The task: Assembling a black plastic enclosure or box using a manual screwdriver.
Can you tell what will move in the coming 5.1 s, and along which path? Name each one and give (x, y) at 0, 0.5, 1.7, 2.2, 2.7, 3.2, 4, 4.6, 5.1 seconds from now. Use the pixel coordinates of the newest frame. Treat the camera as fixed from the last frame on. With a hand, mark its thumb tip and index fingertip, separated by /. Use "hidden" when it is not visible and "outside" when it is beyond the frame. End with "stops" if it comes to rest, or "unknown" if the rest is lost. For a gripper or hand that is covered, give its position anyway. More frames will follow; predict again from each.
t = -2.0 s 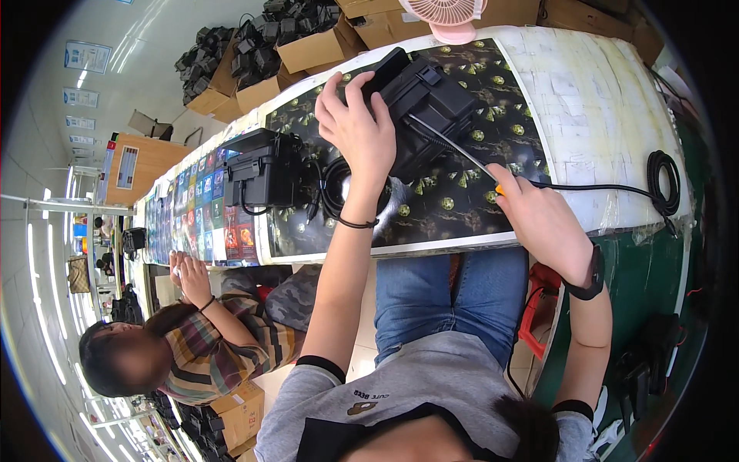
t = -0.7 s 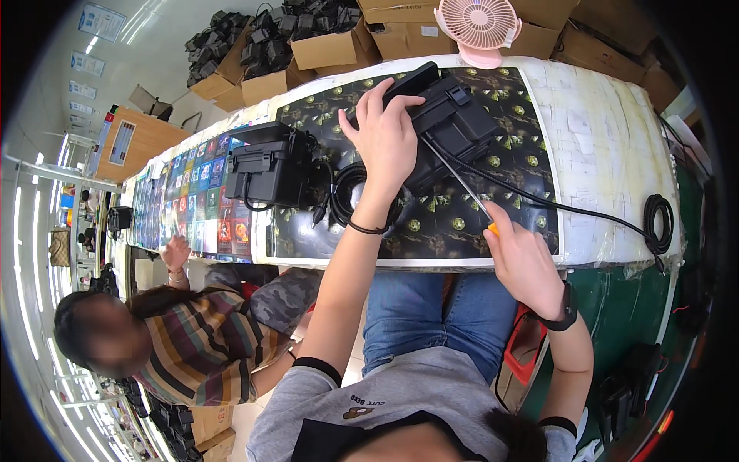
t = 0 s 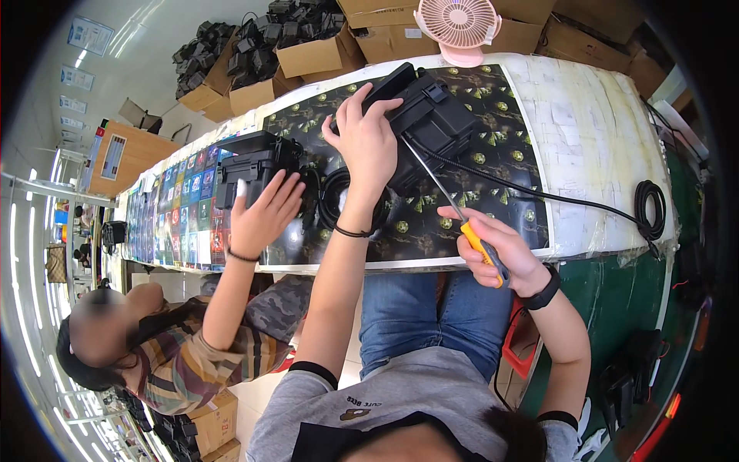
yellow-handled screwdriver: (462, 219) (467, 217) (543, 146) (545, 159) (529, 152) (657, 207) (524, 140) (663, 176) (688, 207)
black plastic enclosure: (425, 124) (425, 123) (444, 182) (446, 185) (464, 198) (402, 170) (376, 164) (246, 206) (221, 207)
coiled black cable: (650, 210) (650, 210) (650, 210) (650, 210) (650, 210) (650, 202) (460, 80) (209, 176) (209, 176)
left hand: (376, 117)/(395, 102) (381, 119)/(401, 104) (433, 199)/(433, 188) (433, 200)/(435, 189) (453, 242)/(454, 210) (417, 219)/(387, 174) (419, 210)/(319, 202) (271, 214)/(207, 237) (287, 228)/(257, 223)
right hand: (474, 215)/(441, 210) (462, 232)/(453, 204) (525, 154)/(528, 147) (504, 168)/(524, 164) (498, 155)/(512, 161) (638, 200)/(653, 199) (481, 160)/(515, 140) (655, 158)/(653, 156) (683, 204)/(685, 199)

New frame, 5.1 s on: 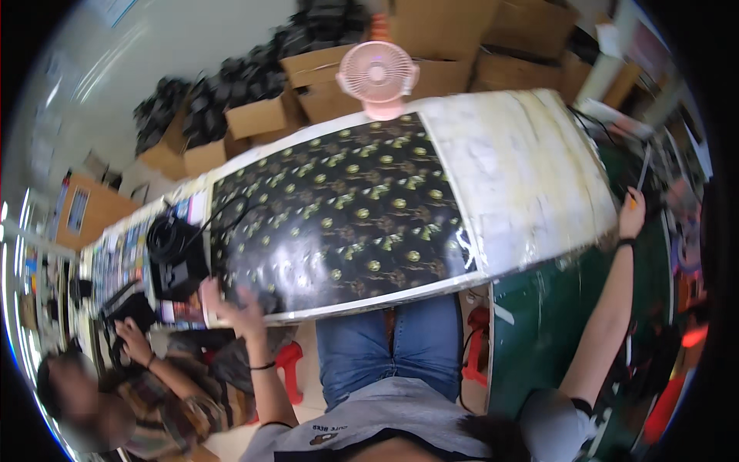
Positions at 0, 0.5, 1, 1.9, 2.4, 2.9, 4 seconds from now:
yellow-handled screwdriver: (636, 194) (645, 197) (653, 226) (478, 214) (451, 234) (457, 242) (463, 255)
black plastic enclosure: (633, 185) (641, 187) (640, 202) (365, 220) (378, 242) (377, 250) (381, 253)
coiled black cable: hidden hidden hidden (357, 212) (379, 250) (378, 265) (238, 270)
left hand: (241, 283)/(213, 279) (310, 278)/(301, 261) (306, 275)/(298, 256) (339, 261)/(312, 230) (382, 310)/(382, 292) (384, 281)/(384, 243) (371, 311)/(370, 294)
right hand: (631, 193)/(632, 187) (636, 186)/(638, 183) (645, 200)/(641, 214) (449, 221)/(468, 223) (442, 238)/(444, 233) (441, 268)/(451, 244) (443, 276)/(455, 257)

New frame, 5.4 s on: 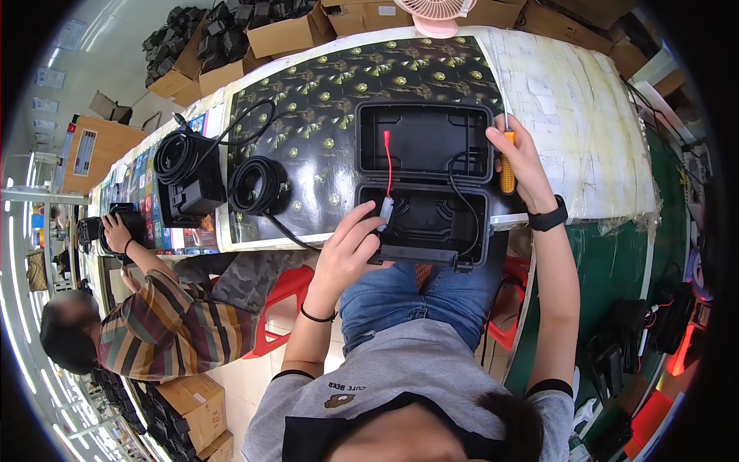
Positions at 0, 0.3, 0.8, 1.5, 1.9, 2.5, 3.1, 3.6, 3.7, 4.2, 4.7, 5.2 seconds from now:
yellow-handled screwdriver: (508, 134) (552, 144) (555, 143) (535, 127) (539, 131) (557, 156) (550, 187) (536, 183) (534, 182) (536, 178) (535, 180) (536, 171)
black plastic enclosure: (423, 185) (439, 178) (442, 167) (449, 159) (449, 162) (442, 176) (434, 186) (436, 178) stops
left hand: (388, 260)/(371, 247) (404, 251)/(390, 232) (413, 227)/(388, 201) (415, 205)/(395, 177) (415, 213)/(394, 188) (419, 249)/(437, 213) (466, 282)/(475, 280) (414, 226)/(394, 225) (402, 217)/(374, 208) (402, 233)/(380, 202) (394, 206)/(375, 177) (381, 205)/(380, 194)
right hand: (485, 127)/(496, 133) (515, 160)/(543, 146) (520, 172)/(539, 148) (529, 114)/(513, 104) (533, 114)/(515, 105) (520, 186)/(530, 165) (512, 233)/(524, 201) (503, 214)/(539, 199) (503, 214)/(539, 199) (503, 211)/(539, 196) (501, 210)/(540, 197) (501, 201)/(539, 190)

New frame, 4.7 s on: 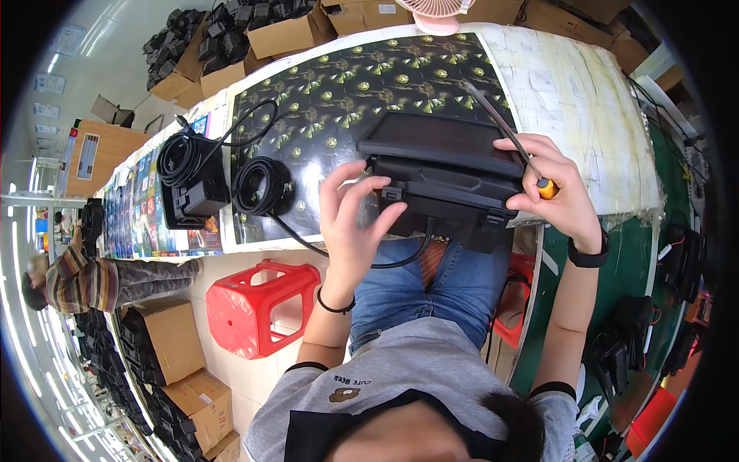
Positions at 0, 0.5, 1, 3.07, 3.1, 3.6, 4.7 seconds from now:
yellow-handled screwdriver: (540, 178) (541, 169) (541, 169) (527, 153) (527, 149) (502, 139) (677, 186)
black plastic enclosure: (441, 177) (443, 178) (445, 178) (433, 160) (435, 161) (453, 161) (444, 149)
left hand: (400, 205)/(380, 177) (386, 204)/(385, 194) (398, 201)/(382, 177) (377, 154)/(375, 143) (376, 153)/(377, 145) (448, 167)/(465, 123) (493, 202)/(510, 165)
right hand: (507, 209)/(545, 195) (507, 199)/(544, 188) (507, 198)/(543, 189) (487, 152)/(495, 146) (485, 149)/(495, 143) (464, 157)/(480, 130) (669, 186)/(678, 184)

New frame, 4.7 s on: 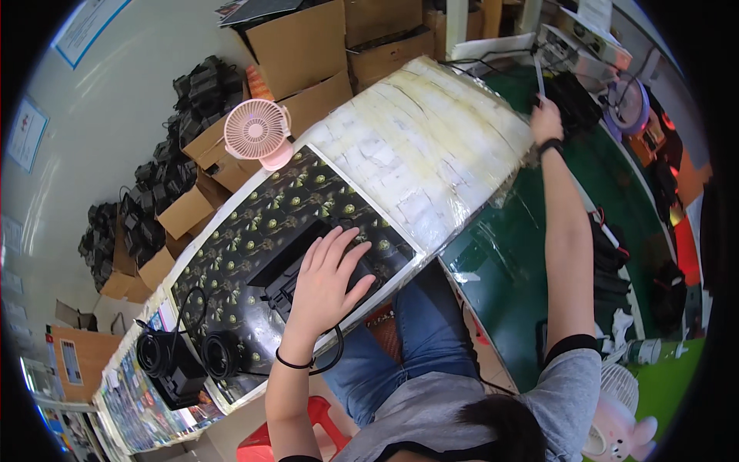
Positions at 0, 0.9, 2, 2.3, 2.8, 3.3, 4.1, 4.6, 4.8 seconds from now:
yellow-handled screwdriver: (543, 98) (574, 109) (388, 241) (375, 261) (361, 275) (349, 284) (344, 285) (343, 294) (339, 292)
black plastic enclosure: (312, 268) (305, 263) (265, 262) (268, 258) (263, 256) (265, 260) (261, 261) stops
black plastic enclosure: (570, 106) (562, 142) (522, 187) stops
left hand: (372, 277)/(366, 243) (371, 270)/(368, 244) (283, 280)/(274, 263) (274, 279)/(267, 269) (272, 249)/(257, 227) (260, 281)/(213, 281) (259, 281)/(237, 280) (260, 285)/(238, 286) (259, 286)/(236, 287)
right hand: (537, 107)/(542, 95) (561, 123)/(584, 125) (399, 249)/(376, 234) (410, 266)/(379, 247) (401, 285)/(359, 262) (380, 291)/(345, 271) (346, 295)/(330, 288) (354, 304)/(334, 282) (352, 304)/(331, 282)

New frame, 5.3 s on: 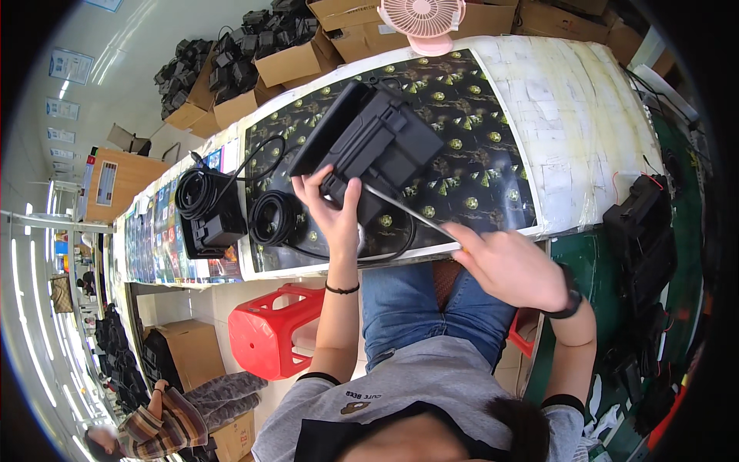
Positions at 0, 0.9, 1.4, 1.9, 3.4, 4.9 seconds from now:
yellow-handled screwdriver: (456, 239) (517, 169) (513, 165) (501, 166) (685, 203) (608, 134)
black plastic enclosure: (369, 147) (399, 208) (407, 212) (413, 210) (307, 201) (268, 199)
black plastic enclosure: (641, 234) (641, 234) (641, 234) (641, 234) (644, 229) (505, 169)
coiled black cable: (274, 217) (274, 217) (274, 217) (274, 217) (249, 220) (229, 241)
left hand: (352, 183)/(323, 167) (366, 223)/(344, 199) (393, 248)/(360, 233) (377, 247)/(344, 236) (292, 228)/(266, 217) (461, 247)/(484, 226)
right hand: (462, 254)/(457, 223) (470, 189)/(501, 176) (471, 178)/(500, 169) (465, 175)/(487, 174) (672, 186)/(680, 199) (587, 124)/(595, 132)

